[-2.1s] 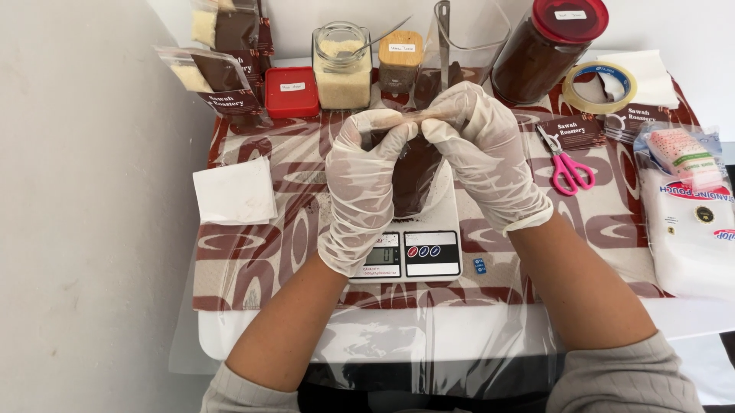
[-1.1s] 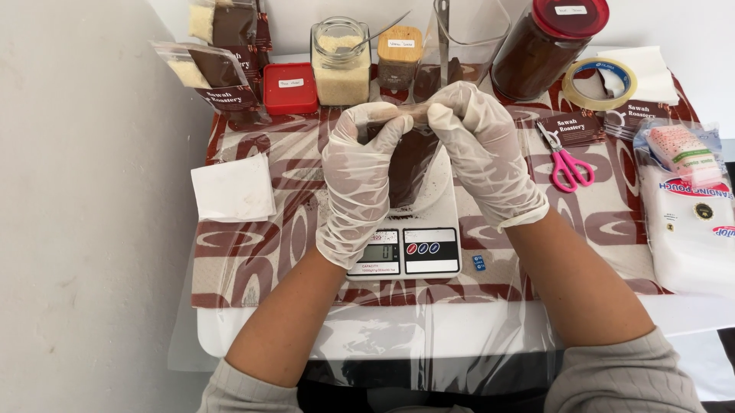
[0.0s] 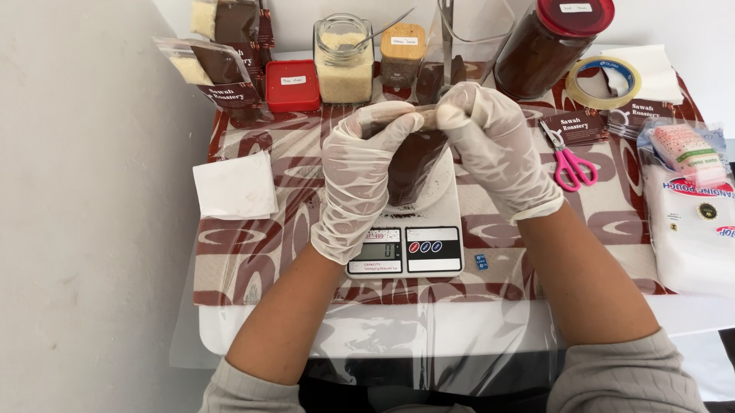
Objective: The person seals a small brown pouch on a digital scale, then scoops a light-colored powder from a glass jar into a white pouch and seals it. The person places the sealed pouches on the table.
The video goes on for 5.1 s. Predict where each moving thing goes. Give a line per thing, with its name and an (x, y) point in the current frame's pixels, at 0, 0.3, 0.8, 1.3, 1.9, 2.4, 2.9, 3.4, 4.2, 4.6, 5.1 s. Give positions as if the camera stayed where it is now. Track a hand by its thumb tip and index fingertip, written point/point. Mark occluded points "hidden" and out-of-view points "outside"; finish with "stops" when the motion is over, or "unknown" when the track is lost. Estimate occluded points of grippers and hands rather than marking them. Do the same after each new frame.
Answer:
clear pouch of brown powder: (413, 157) (414, 155) (418, 154) (422, 164) (424, 162) (419, 168) (425, 167) (426, 164) (424, 171) (427, 151) (425, 169)
left hand: (430, 114)/(414, 105) (419, 115)/(410, 108) (421, 119)/(415, 107) (434, 122)/(423, 112) (437, 122)/(428, 110) (430, 120)/(421, 112) (434, 122)/(428, 114) (434, 125)/(427, 105) (416, 120)/(414, 115) (414, 117)/(417, 108) (411, 121)/(413, 117)
right hand: (432, 107)/(438, 117) (437, 107)/(440, 121) (438, 109)/(438, 114) (449, 115)/(437, 113) (430, 132)/(435, 109) (425, 145)/(432, 117) (432, 144)/(439, 111) (438, 115)/(445, 124) (438, 118)/(450, 129) (448, 113)/(454, 115) (430, 132)/(437, 136)

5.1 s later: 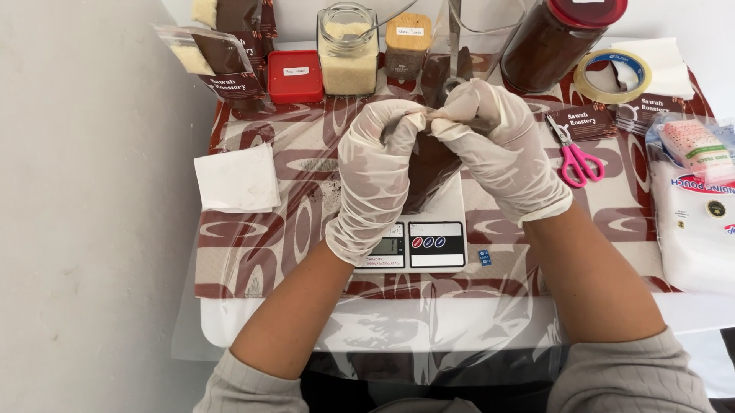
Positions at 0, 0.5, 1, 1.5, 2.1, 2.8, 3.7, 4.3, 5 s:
clear pouch of brown powder: (431, 163) (430, 159) (440, 158) (439, 172) (425, 150) (428, 159) (429, 156) (430, 150) (434, 122)
left hand: (417, 113)/(419, 109) (413, 107)/(411, 102) (428, 127)/(427, 114) (426, 151)/(425, 137) (398, 117)/(398, 116) (405, 123)/(413, 114) (406, 116)/(405, 111) (402, 111)/(400, 103) (450, 143)/(405, 81)
right hand: (437, 124)/(443, 129) (447, 127)/(435, 135) (431, 137)/(443, 132) (434, 151)/(459, 145) (439, 120)/(435, 115) (444, 124)/(480, 132) (443, 122)/(473, 138) (459, 101)/(482, 113) (519, 99)/(441, 73)

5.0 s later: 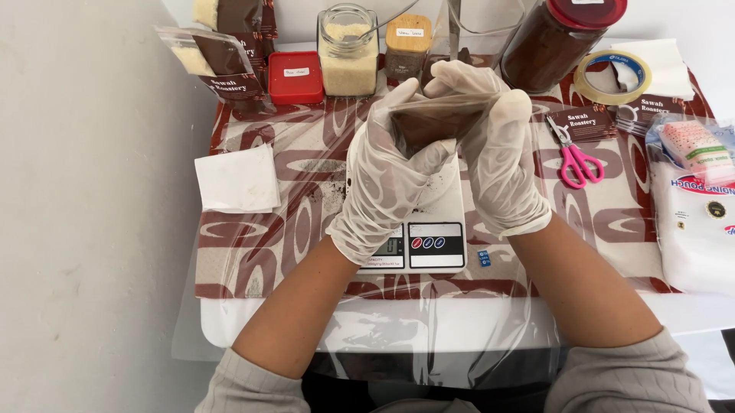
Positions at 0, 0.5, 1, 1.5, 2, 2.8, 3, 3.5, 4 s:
clear pouch of brown powder: (434, 124) (414, 113) (400, 108) (470, 177) (493, 182) (463, 230) (458, 240) stops
left hand: (450, 145)/(404, 83) (431, 126)/(379, 79) (414, 107)/(348, 71) (371, 95)/(410, 64) (461, 142)/(459, 84) (476, 210)/(465, 188) (475, 211)/(464, 201) (477, 213)/(464, 201) (478, 209)/(469, 193)
right hand: (518, 102)/(441, 75) (595, 45)/outside outside (487, 154)/(488, 130) (520, 143)/(516, 128) (482, 202)/(484, 188) (482, 211)/(482, 197) (483, 207)/(480, 198) (472, 201)/(474, 190)

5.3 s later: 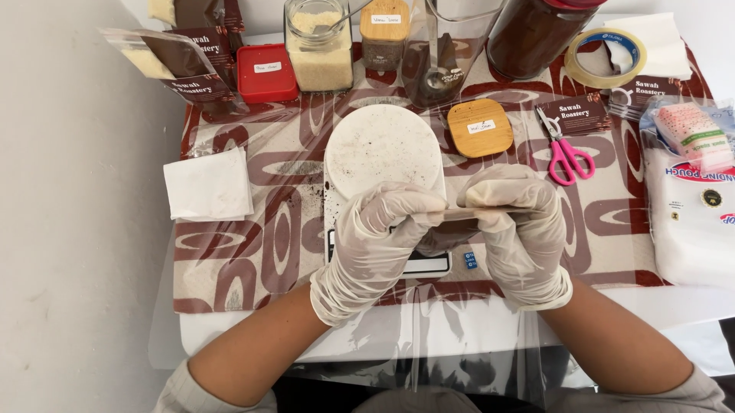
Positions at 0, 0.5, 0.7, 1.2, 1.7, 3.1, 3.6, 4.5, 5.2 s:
clear pouch of brown powder: (450, 231) (442, 225) (437, 215) (427, 210) (434, 215) (444, 248) (442, 253) (518, 115) (520, 213)
left hand: (444, 212)/(436, 198) (432, 199)/(420, 196) (427, 194)/(411, 190) (412, 184)/(396, 179) (425, 196)/(409, 190) (465, 233)/(455, 210) (447, 216)/(446, 205) (276, 191)/(289, 169) outside/(485, 359)
right hand: (473, 206)/(470, 195) (476, 210)/(476, 188) (457, 205)/(473, 184) (478, 186)/(484, 165) (480, 180)/(481, 174) (461, 207)/(460, 200) (449, 206)/(452, 206) (545, 136)/(528, 114) (571, 225)/(556, 214)

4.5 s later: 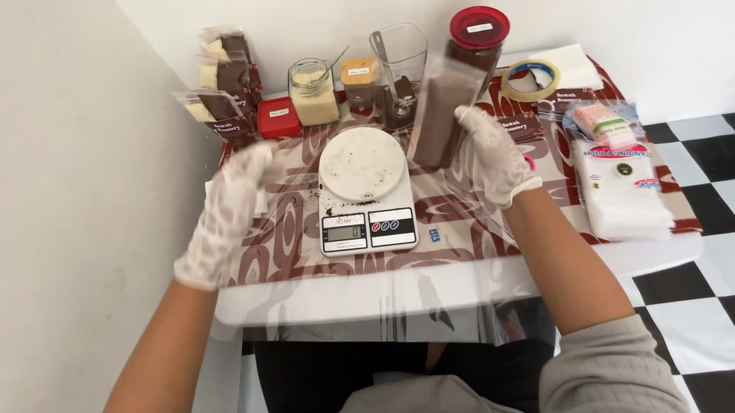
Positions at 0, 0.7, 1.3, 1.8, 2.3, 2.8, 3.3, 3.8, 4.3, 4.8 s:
clear pouch of brown powder: (442, 115) (466, 190) (465, 205) (483, 202) stops
small empty clear plastic bag: hidden hidden hidden hidden hidden hidden hidden (618, 135) (470, 126) (306, 134)
left hand: (275, 158)/(286, 152) (449, 356)/(449, 304) (444, 311)/(477, 329) (509, 213)/(493, 139) (641, 128)/(656, 102) (621, 140)/(620, 135) (619, 103)/(612, 110) (587, 148)/(619, 118) (474, 135)/(471, 116) (322, 139)/(315, 135)
right hand: (440, 115)/(432, 106) (481, 178)/(476, 176) (454, 246)/(470, 197) (628, 128)/(618, 105) (614, 146)/(606, 134) (590, 145)/(589, 140) (613, 132)/(618, 133) (647, 146)/(642, 140) (507, 105)/(499, 103) (319, 138)/(317, 128)

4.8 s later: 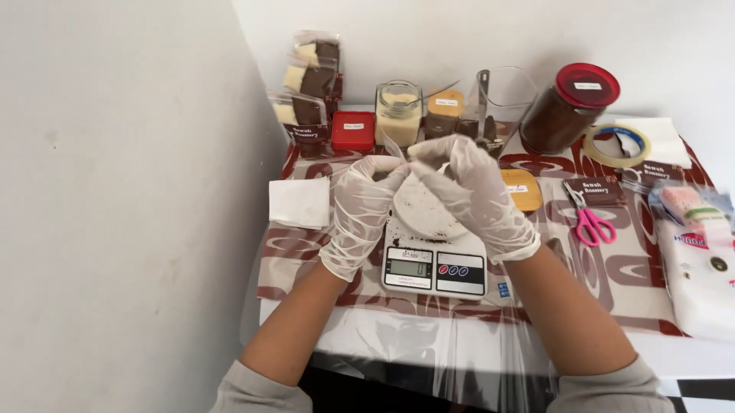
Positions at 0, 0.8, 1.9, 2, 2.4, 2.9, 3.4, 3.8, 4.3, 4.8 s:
small empty clear plastic bag: (397, 156) (404, 162) (407, 187) (408, 186) (407, 183) (403, 182) (395, 179) (388, 173) (382, 167) (379, 167)
metal spoon: (427, 96) (427, 96) (427, 96) (427, 96) (427, 96) (427, 96) (427, 96) (427, 96) (427, 96) (410, 70)
left hand: (410, 164)/(403, 158) (406, 179)/(408, 180) (429, 197)/(404, 154) (423, 195)/(410, 158) (414, 199)/(405, 160) (420, 196)/(401, 151) (413, 189)/(400, 160) (405, 177)/(395, 157) (403, 176)/(386, 149) (404, 177)/(382, 149)
right hand: (415, 166)/(416, 155) (412, 177)/(412, 172) (418, 184)/(424, 184) (416, 183)/(422, 182) (421, 173)/(425, 173) (413, 181)/(413, 173) (410, 175)/(427, 180) (442, 134)/(436, 114) (438, 95)/(438, 101) (421, 45)/(416, 58)

